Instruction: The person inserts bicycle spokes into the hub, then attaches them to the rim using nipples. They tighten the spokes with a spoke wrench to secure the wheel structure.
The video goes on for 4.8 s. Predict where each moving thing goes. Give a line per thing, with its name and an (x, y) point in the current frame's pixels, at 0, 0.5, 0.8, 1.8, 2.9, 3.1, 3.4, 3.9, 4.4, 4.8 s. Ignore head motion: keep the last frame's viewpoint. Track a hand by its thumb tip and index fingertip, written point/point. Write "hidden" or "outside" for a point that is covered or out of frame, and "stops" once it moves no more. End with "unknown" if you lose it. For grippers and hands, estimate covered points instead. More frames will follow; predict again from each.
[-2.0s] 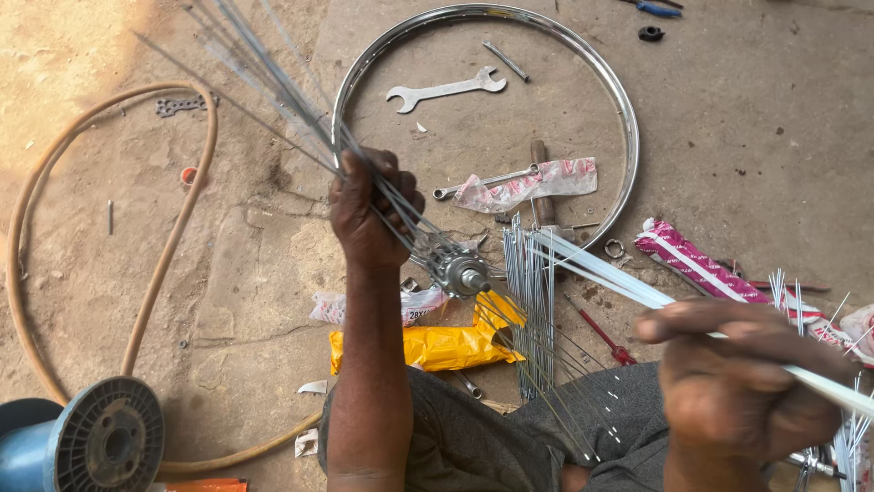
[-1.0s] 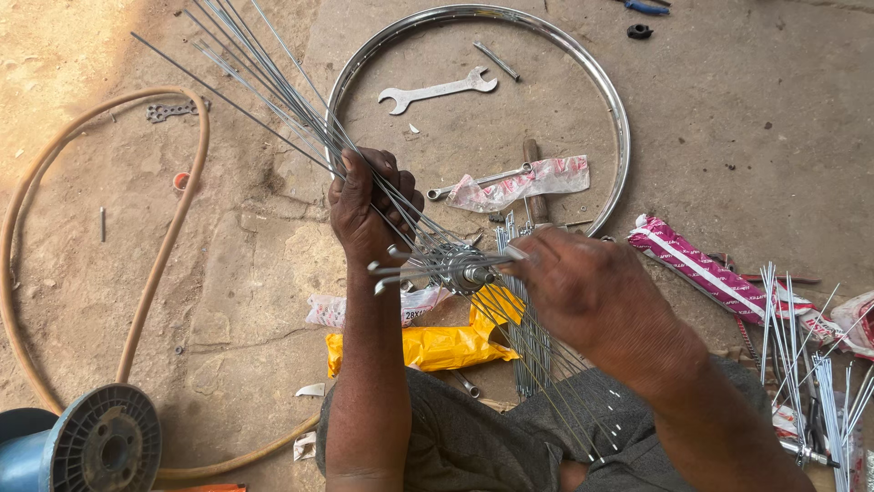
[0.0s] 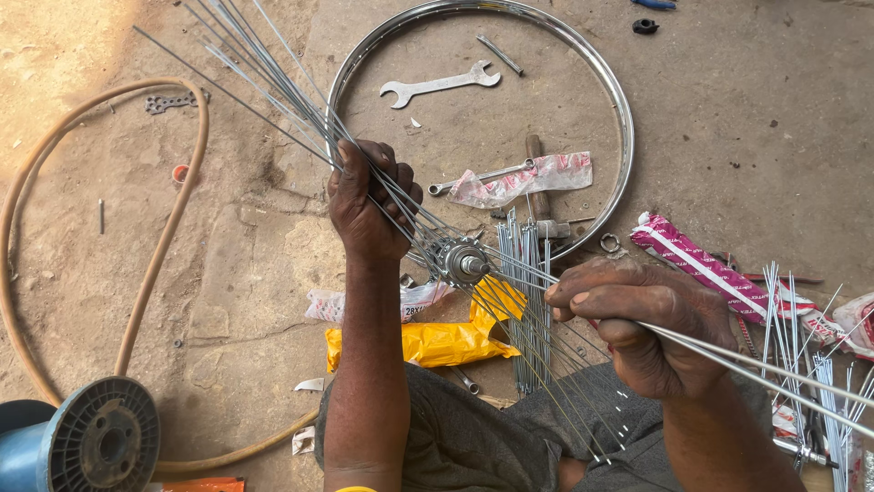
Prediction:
small bunch of steel spokes: (669, 332) (676, 313) (671, 308) (663, 232) (670, 255) (633, 215) hidden hidden hidden hidden
left hand: (335, 148)/(379, 163) (335, 149)/(377, 162) (334, 149)/(377, 163) (346, 147)/(385, 163) (351, 142)/(393, 160) (352, 144)/(393, 161) (347, 140)/(389, 158) (351, 142)/(390, 161) stops
right hand: (615, 329)/(584, 304) (629, 314)/(595, 287) (579, 297)/(571, 271) (592, 240)/(592, 216) (594, 269)/(575, 235) (524, 272)/(515, 232) (593, 226)/(594, 199) (528, 220)/(533, 216) (542, 197)/(541, 200) (570, 194)/(571, 184)

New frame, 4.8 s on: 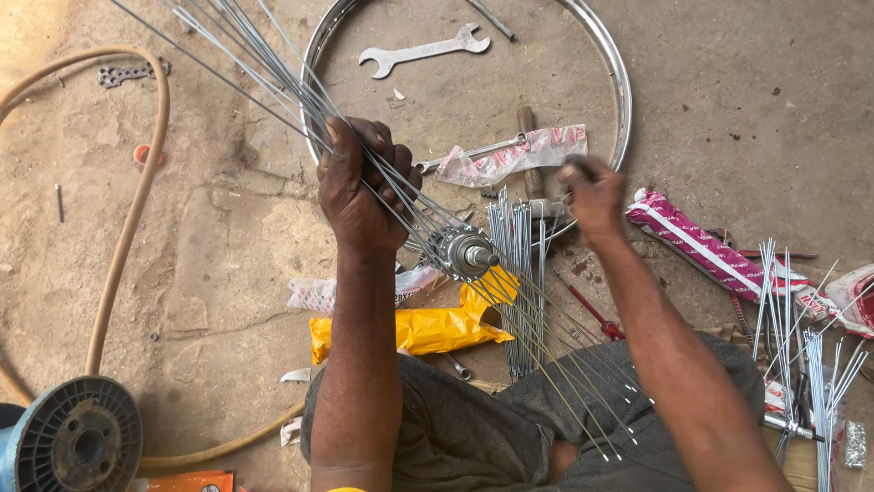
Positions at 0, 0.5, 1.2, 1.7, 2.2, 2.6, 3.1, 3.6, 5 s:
steel bicycle hub with spokes: (462, 251) (466, 248) (461, 250) (464, 248) (465, 274) (595, 412) (655, 464) (723, 465) (726, 347)
single steel spoke: hidden hidden (668, 207) (633, 259) hidden hidden hidden hidden hidden
left hand: (324, 123)/(371, 143) (330, 122)/(379, 142) (328, 128)/(376, 146) (334, 125)/(380, 147) (357, 136)/(399, 169) (612, 239)/(584, 266) outside outside/(864, 419) (729, 247)/(675, 266)
right hand: (565, 170)/(566, 159) (615, 210)/(613, 206) (620, 229)/(625, 193) (583, 268)/(605, 194) (604, 290)/(597, 282) (617, 297)/(584, 274) (633, 262)/(606, 265) (769, 251)/(702, 242) (869, 250)/(807, 206)

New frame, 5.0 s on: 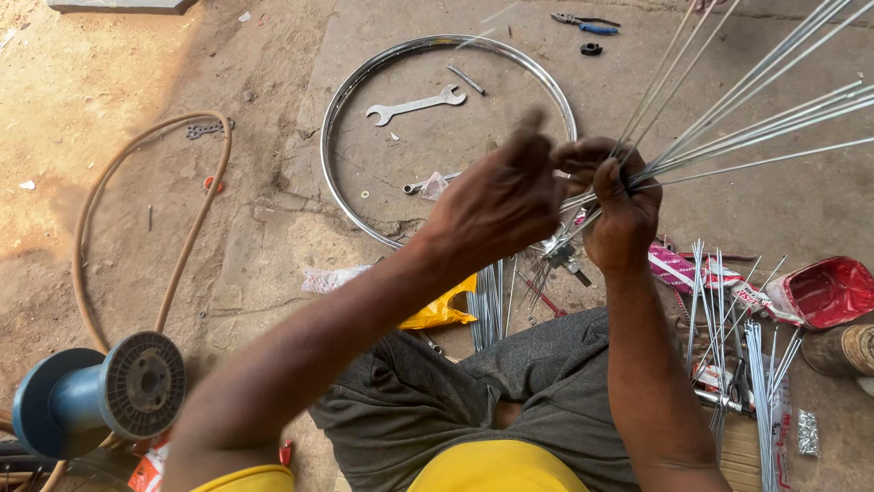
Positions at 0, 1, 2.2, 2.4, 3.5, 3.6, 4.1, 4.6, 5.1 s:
steel bicycle hub with spokes: (554, 247) (522, 225) (547, 244) (523, 240) (464, 220) (453, 222) (496, 259) (497, 244) (480, 248)
left hand: (544, 177)/(516, 193) (529, 276)/(515, 242) (535, 181)/(521, 202) (545, 186)/(552, 137) (473, 163)/(466, 127) (465, 157)/(455, 122) (505, 186)/(512, 147) (492, 181)/(490, 148) (481, 186)/(483, 157)
right hand: (613, 165)/(585, 148) (677, 138)/(629, 156) (610, 122)/(577, 124) (604, 110)/(564, 121) (487, 268)/(489, 254) (519, 251)/(517, 241) (477, 172)/(503, 152) (513, 257)/(529, 231) (501, 271)/(501, 246)

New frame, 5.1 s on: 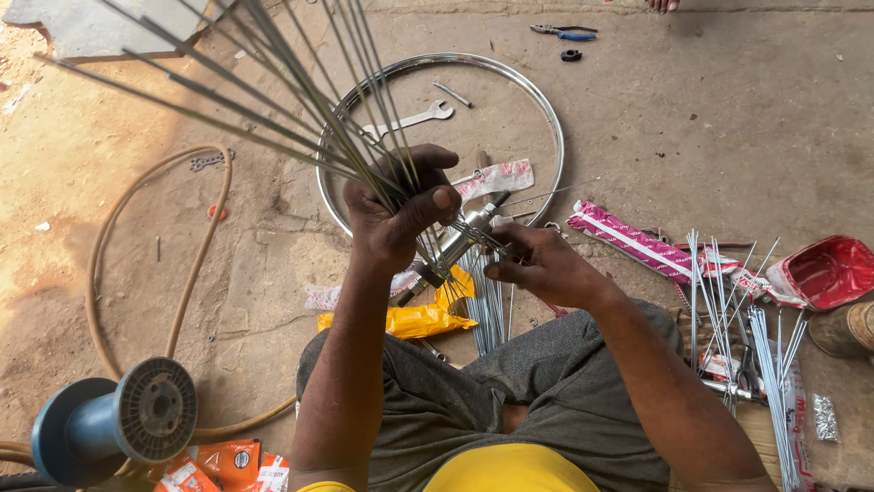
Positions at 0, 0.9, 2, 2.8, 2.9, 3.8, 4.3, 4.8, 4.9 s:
steel bicycle hub with spokes: (453, 247) (454, 254) (419, 226) (440, 224) (446, 216) (440, 234) (442, 235) (448, 230) (449, 227)
left hand: (447, 188)/(449, 161) (471, 170)/(466, 139) (367, 130)/(336, 109) (383, 171)/(357, 106) (399, 174)/(378, 107) (421, 148)/(419, 90) (420, 155)/(422, 100) (433, 159)/(434, 104) (437, 156)/(435, 104)
right hand: (490, 271)/(490, 248) (503, 179)/(508, 184) (498, 246)/(503, 236) (528, 304)/(519, 276) (510, 307)/(510, 279) (442, 194)/(439, 188) (436, 203)/(429, 190) (456, 184)/(460, 186) (452, 188)/(456, 186)

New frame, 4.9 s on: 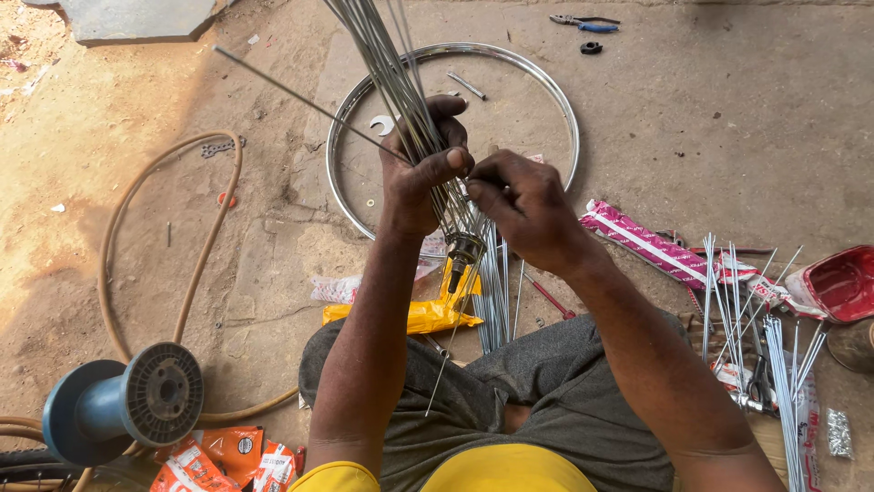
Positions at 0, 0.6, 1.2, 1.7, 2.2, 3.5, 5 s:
steel bicycle hub with spokes: (468, 230) (478, 235) (466, 226) (447, 217) (338, 205) (288, 249) (287, 274)
yellow plastic spoke packet: (414, 317) (414, 317) (414, 317) (414, 317) (414, 317) (414, 317) (538, 214)
left hand: (461, 158)/(459, 106) (446, 137)/(450, 111) (459, 144)/(465, 101) (461, 77)/(447, 59) (246, 128)/(233, 131) (269, 217)/(250, 227) (567, 265)/(540, 233)
right hand: (472, 191)/(475, 189) (521, 181)/(517, 192) (532, 261)/(527, 254) (494, 256)/(413, 249) (411, 313)/(415, 298) (383, 279)/(388, 240) (565, 274)/(561, 259)

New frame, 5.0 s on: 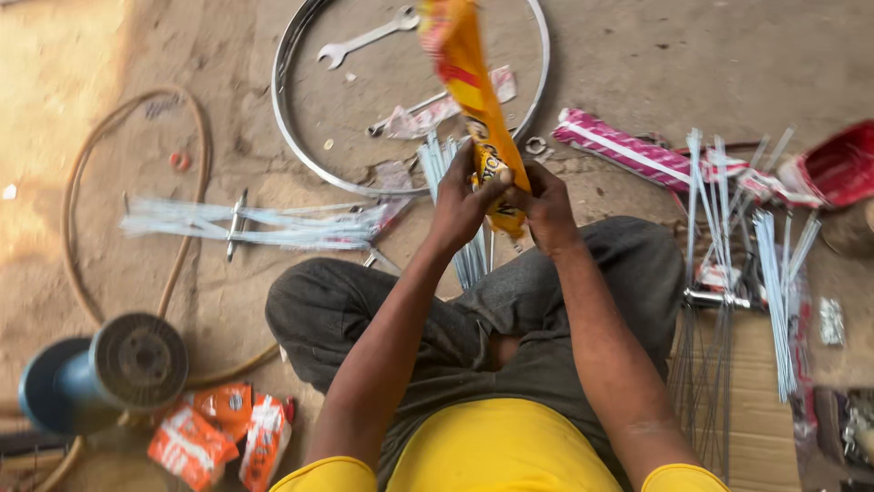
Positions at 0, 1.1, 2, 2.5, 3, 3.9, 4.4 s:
yellow plastic spoke packet: (478, 116) (836, 144) (768, 207) stops
small clear bag of spoke nipples: hidden (527, 182) (547, 155) (540, 165) (534, 175) (537, 171) (504, 147)
red-handled screwdriver: (561, 229) (561, 229) (561, 229) (561, 229) (561, 229) (561, 229) (545, 216)
left hand: (507, 179)/(479, 141) (493, 144)/(490, 136) (542, 179)/(540, 164) (552, 179)/(547, 175) (552, 185)/(543, 187) (547, 173)/(545, 186) (506, 142)/(512, 145)
right hand: (508, 186)/(506, 169) (714, 130)/(679, 127) (554, 172)/(570, 140) (559, 162)/(552, 162) (545, 170)/(550, 183) (636, 118)/(634, 156) (530, 198)/(543, 199)

